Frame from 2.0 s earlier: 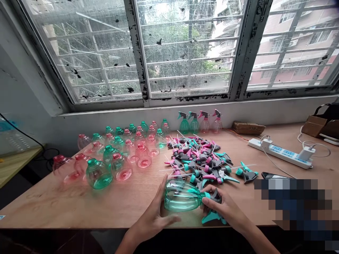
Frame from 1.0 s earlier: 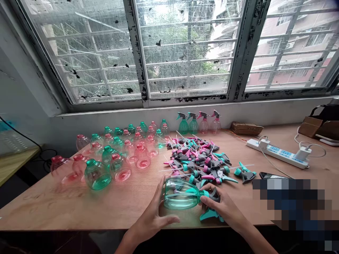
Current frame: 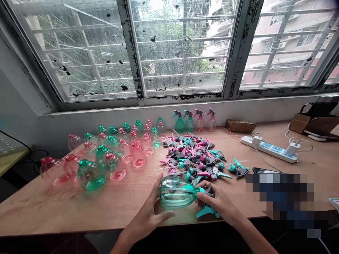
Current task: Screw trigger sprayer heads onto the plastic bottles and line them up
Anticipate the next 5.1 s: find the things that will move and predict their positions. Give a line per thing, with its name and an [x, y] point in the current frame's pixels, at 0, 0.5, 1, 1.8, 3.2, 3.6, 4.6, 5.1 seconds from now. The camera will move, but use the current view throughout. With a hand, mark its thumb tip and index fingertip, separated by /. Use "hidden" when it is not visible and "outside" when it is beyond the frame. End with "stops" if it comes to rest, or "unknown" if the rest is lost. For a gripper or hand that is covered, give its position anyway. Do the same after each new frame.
green plastic bottle: [177, 192] [177, 193] [177, 200] [174, 200] [177, 197] [176, 200] [172, 123] [168, 126]
teal and grey sprayer head: [208, 198] [208, 201] [213, 215] [211, 221] [214, 212] [216, 211] [172, 112] [168, 114]
left hand: [171, 209]/[161, 173] [172, 211]/[163, 174] [166, 206]/[162, 178] [158, 214]/[160, 192] [156, 209]/[162, 193] [158, 223]/[160, 178] unknown
right hand: [196, 194]/[197, 191] [196, 196]/[197, 193] [198, 197]/[201, 205] [198, 195]/[196, 212] [202, 201]/[200, 203] [198, 219]/[199, 201] [171, 115]/[172, 114] [166, 118]/[167, 115]

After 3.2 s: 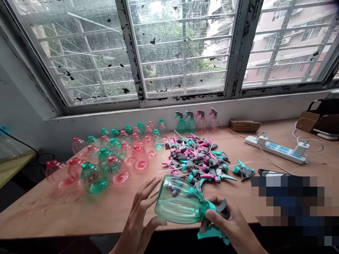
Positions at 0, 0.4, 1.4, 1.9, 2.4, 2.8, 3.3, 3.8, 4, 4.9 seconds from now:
green plastic bottle: [179, 201] [178, 205] [174, 125] [169, 127] stops
teal and grey sprayer head: [218, 217] [220, 216] [173, 113] stops
pink plastic bottle: hidden hidden [162, 132] [162, 132] [164, 129] [168, 131] [178, 196] [169, 190] [170, 189] [172, 192]
pink and grey sprayer head: [209, 177] [209, 177] [209, 177] [209, 177] [209, 177] [209, 177] [209, 177] [214, 175] [222, 173] [212, 185]
left hand: [158, 213]/[163, 198] [159, 229]/[161, 181] unknown
right hand: [205, 206]/[203, 207] [201, 224]/[202, 205] [172, 117]/[174, 115] [168, 120]/[168, 116] [161, 124]/[161, 121] [180, 128]/[180, 126] [207, 187]/[204, 171] [217, 177]/[211, 169] [226, 177]/[225, 168] [216, 183]/[211, 172]

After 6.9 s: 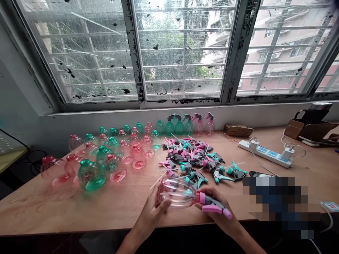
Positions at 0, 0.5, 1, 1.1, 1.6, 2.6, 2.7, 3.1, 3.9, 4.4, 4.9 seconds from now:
pink and grey sprayer head: [214, 205] [220, 204] [216, 200] [215, 199] [215, 200] [215, 197] stops
left hand: [170, 197]/[167, 176] [174, 207]/[171, 178] [172, 207]/[166, 176] [173, 208]/[168, 176] [172, 204]/[167, 174] [173, 211]/[166, 176] [174, 212]/[167, 176] [174, 213]/[173, 182] [175, 220]/[170, 176] [174, 217]/[167, 175] [173, 214]/[166, 173]
right hand: [197, 205]/[199, 195] [201, 201]/[202, 196] [198, 201]/[200, 197] [198, 199]/[200, 196] [198, 201]/[199, 196] [199, 197]/[200, 194] [200, 196]/[201, 194] [199, 198]/[200, 195] [201, 195]/[203, 195] [200, 197]/[202, 196] [199, 198]/[201, 196]

